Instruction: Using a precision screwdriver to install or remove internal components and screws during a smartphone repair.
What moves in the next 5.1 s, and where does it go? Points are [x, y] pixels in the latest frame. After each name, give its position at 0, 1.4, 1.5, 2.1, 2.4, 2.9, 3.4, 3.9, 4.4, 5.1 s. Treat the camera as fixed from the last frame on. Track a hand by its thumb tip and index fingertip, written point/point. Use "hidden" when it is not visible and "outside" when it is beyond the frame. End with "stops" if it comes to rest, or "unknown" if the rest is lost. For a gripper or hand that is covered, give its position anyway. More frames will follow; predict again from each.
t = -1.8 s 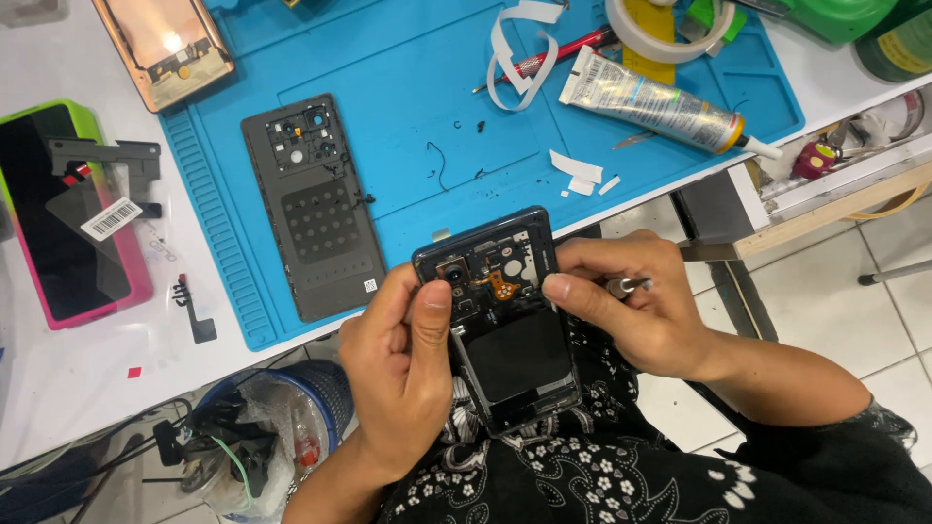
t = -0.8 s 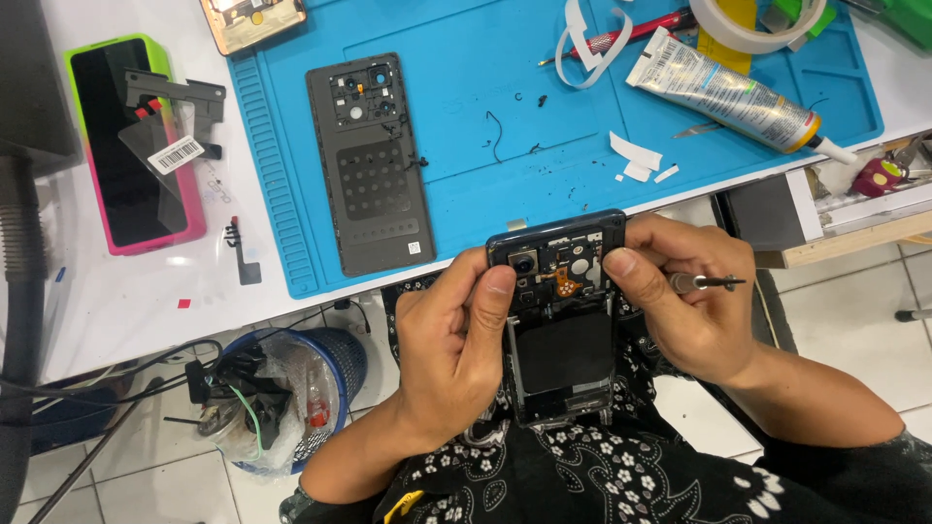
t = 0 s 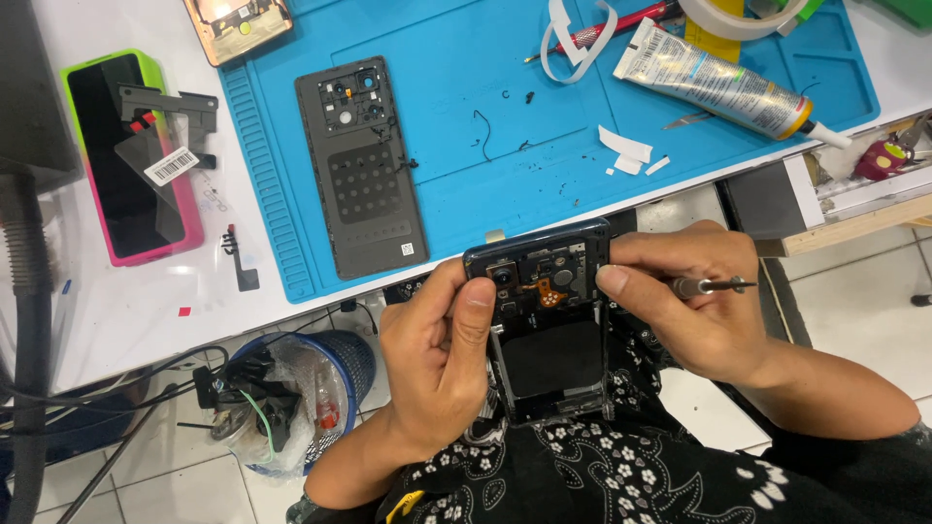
opened smartphone with exposed internals: [545, 317] [533, 315] [531, 317] [557, 330] [561, 329] [554, 321] [541, 298] [542, 296] [545, 294] [551, 301]
silver precision screwdriver: [696, 287] [670, 298] [668, 293] [703, 260] [712, 254] [707, 260] [640, 246] [636, 247] [633, 242] [675, 313]
left hand: [483, 289]/[468, 339] [474, 290]/[458, 339] [473, 291]/[455, 341] [474, 310]/[520, 262] [513, 320]/[523, 259] [550, 313]/[530, 260] [542, 299]/[517, 269] [547, 302]/[521, 267] [547, 303]/[521, 263] [516, 285]/[534, 265]
right hand: [602, 269]/[609, 290] [581, 287]/[587, 295] [585, 291]/[578, 280] [609, 243]/[605, 238] [620, 240]/[621, 237] [616, 238]/[619, 237] [559, 266]/[568, 211] [555, 269]/[572, 219] [558, 270]/[577, 218] [582, 285]/[595, 257]

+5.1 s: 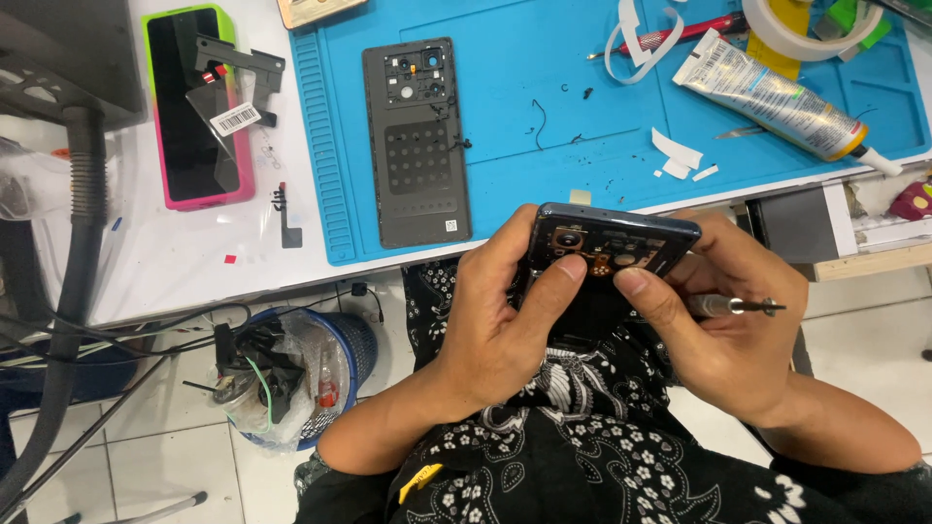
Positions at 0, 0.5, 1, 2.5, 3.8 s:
opened smartphone with exposed internals: [600, 279] [605, 279] [608, 289] [598, 288] [289, 269]
silver precision screwdriver: [719, 306] [718, 319] [717, 343] [712, 329] [520, 99]
left hand: [577, 254]/[592, 240] [579, 258]/[573, 270] [577, 271]/[578, 271] [570, 268]/[567, 277] [280, 255]/[255, 210]
right hand: [628, 270]/[643, 245] [629, 282]/[660, 240] [631, 296]/[651, 262] [623, 290]/[644, 259] [488, 122]/[475, 113]

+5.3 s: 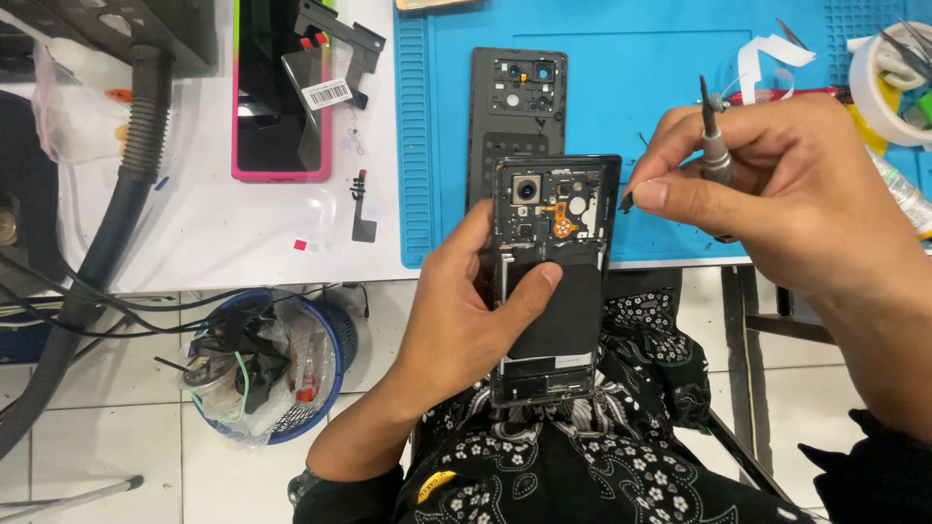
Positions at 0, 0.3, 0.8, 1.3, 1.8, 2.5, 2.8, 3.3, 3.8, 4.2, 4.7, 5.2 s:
opened smartphone with exposed internals: [550, 279] [591, 292] [601, 290] [598, 289] [596, 282] [607, 291] [608, 291] [630, 298] [655, 276] [670, 280] [666, 286] [671, 317]
silver precision screwdriver: [714, 146] [700, 217] [724, 193] [772, 171] [771, 221] [755, 332] [749, 346] [804, 266] [803, 281] [799, 334] [791, 349] [809, 333]
small black phone component: [628, 201] [600, 224] [611, 218] [643, 237] [624, 251] [623, 281] [623, 291] [652, 302] [656, 240] [696, 238] [698, 244] hidden
left hand: [553, 265]/[547, 209] [599, 280]/[594, 234] [609, 283]/[603, 241] [602, 275]/[546, 166] [609, 272]/[610, 272] [613, 289]/[623, 280] [614, 293]/[628, 280] [643, 305]/[641, 301] [647, 244]/[639, 254] [682, 239]/[680, 256] [689, 248]/[673, 262] [684, 250]/[674, 193]
right hand: [633, 190]/[642, 196] [620, 222]/[616, 216] [621, 217]/[629, 218] [656, 227]/[652, 229] [654, 233]/[638, 233] [635, 300]/[629, 265] [639, 298]/[630, 272] [721, 250]/[693, 206] [704, 248]/[705, 216] [713, 274]/[726, 248] [709, 289]/[726, 263] [710, 289]/[710, 253]

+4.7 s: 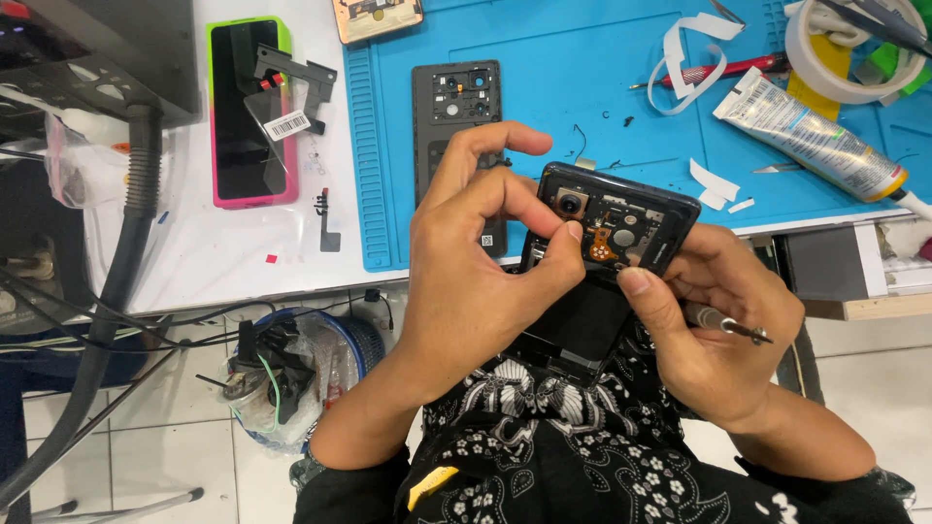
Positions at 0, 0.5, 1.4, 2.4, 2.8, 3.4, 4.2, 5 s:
opened smartphone with exposed internals: [594, 268] [583, 295] [458, 231] [463, 242] [462, 241] [470, 246] [505, 245] [513, 251]
silver precision screwdriver: [714, 319] [722, 301] [591, 243] [570, 288] [578, 284] [656, 262] [616, 271] [614, 265]
left hand: [573, 227]/[553, 241] [565, 229]/[563, 178] [465, 236]/[481, 224] [476, 260]/[491, 265] [487, 268]/[491, 268] [489, 274]/[496, 234] [509, 286]/[528, 243] [515, 292]/[536, 250]
right hand: [631, 267]/[650, 240] [626, 266]/[629, 232] [611, 277]/[575, 218] [598, 314]/[555, 264] [612, 310]/[565, 254] [665, 289]/[674, 267] [626, 335]/[639, 255] [615, 319]/[625, 242]

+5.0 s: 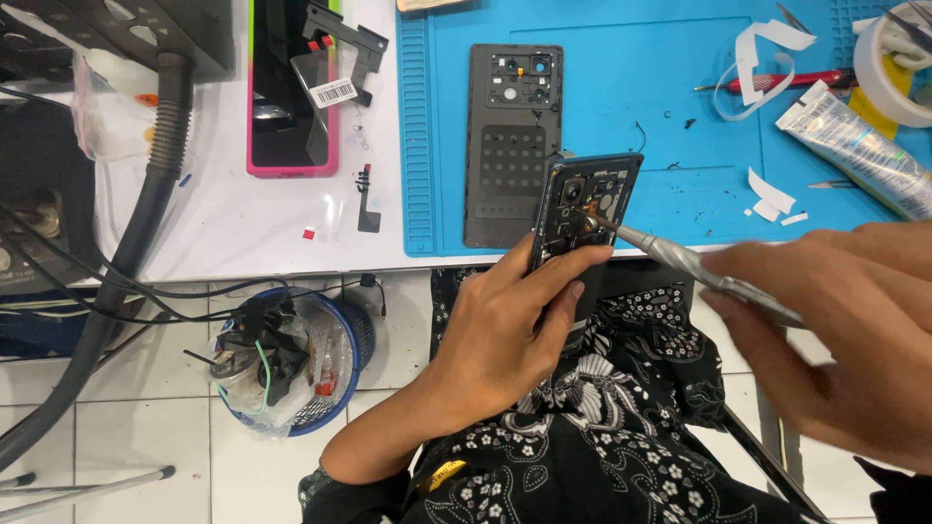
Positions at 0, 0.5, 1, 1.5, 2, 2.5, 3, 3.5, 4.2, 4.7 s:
opened smartphone with exposed internals: [577, 245] [571, 246] [382, 214] [370, 220] [382, 224] [453, 217] [512, 225] [521, 233] [518, 238] [535, 238]
silver precision screwdriver: [696, 266] [690, 268] [646, 182] [549, 151] [582, 127] [661, 199] [665, 254] [684, 276] [706, 274] [702, 277]
left hand: [574, 287]/[604, 245] [569, 289]/[599, 245] [411, 243]/[409, 212] [393, 241]/[392, 218] [405, 244]/[406, 219] [489, 243]/[488, 207] [542, 260]/[545, 257] [542, 266]/[545, 266] [548, 273]/[544, 273] [563, 275]/[563, 246]
right hand: [692, 322]/[712, 243] [677, 324]/[686, 247] [692, 206]/[678, 197] [607, 155]/[561, 171] [645, 134]/[594, 150] [683, 201]/[667, 180] [693, 257]/[672, 235] [704, 279]/[686, 257] [735, 282]/[710, 260] [736, 278]/[707, 259]

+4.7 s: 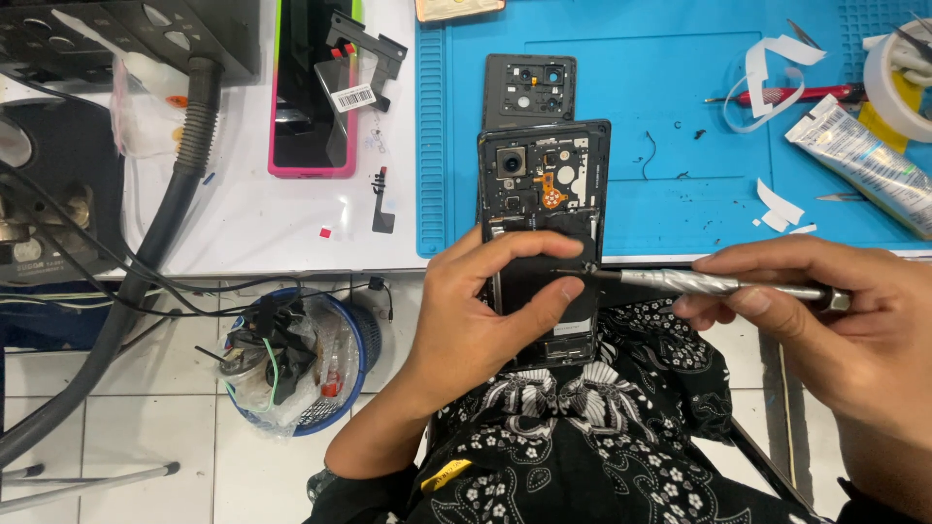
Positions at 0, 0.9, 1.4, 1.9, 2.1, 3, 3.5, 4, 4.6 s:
opened smartphone with exposed internals: [543, 242] [558, 234] [557, 236] [564, 240] [567, 242] [565, 244] [543, 241] [570, 258] [563, 253]
silver precision screwdriver: [706, 284] [685, 267] [691, 267] [704, 276] [708, 276] [691, 279] [711, 274] [710, 300] [729, 301]
left hand: [570, 278]/[571, 250] [562, 274]/[590, 245] [560, 274]/[590, 248] [564, 276]/[597, 249] [565, 277]/[598, 250] [566, 278]/[597, 252] [569, 279]/[577, 246] [588, 296]/[589, 292] [581, 282]/[577, 286]
right hand: [739, 286]/[712, 267] [738, 297]/[712, 292] [718, 322]/[765, 303] [720, 318]/[741, 278] [700, 336]/[730, 248] [687, 340]/[708, 276] [741, 313]/[729, 265] [730, 326]/[723, 287] [759, 331]/[752, 298]

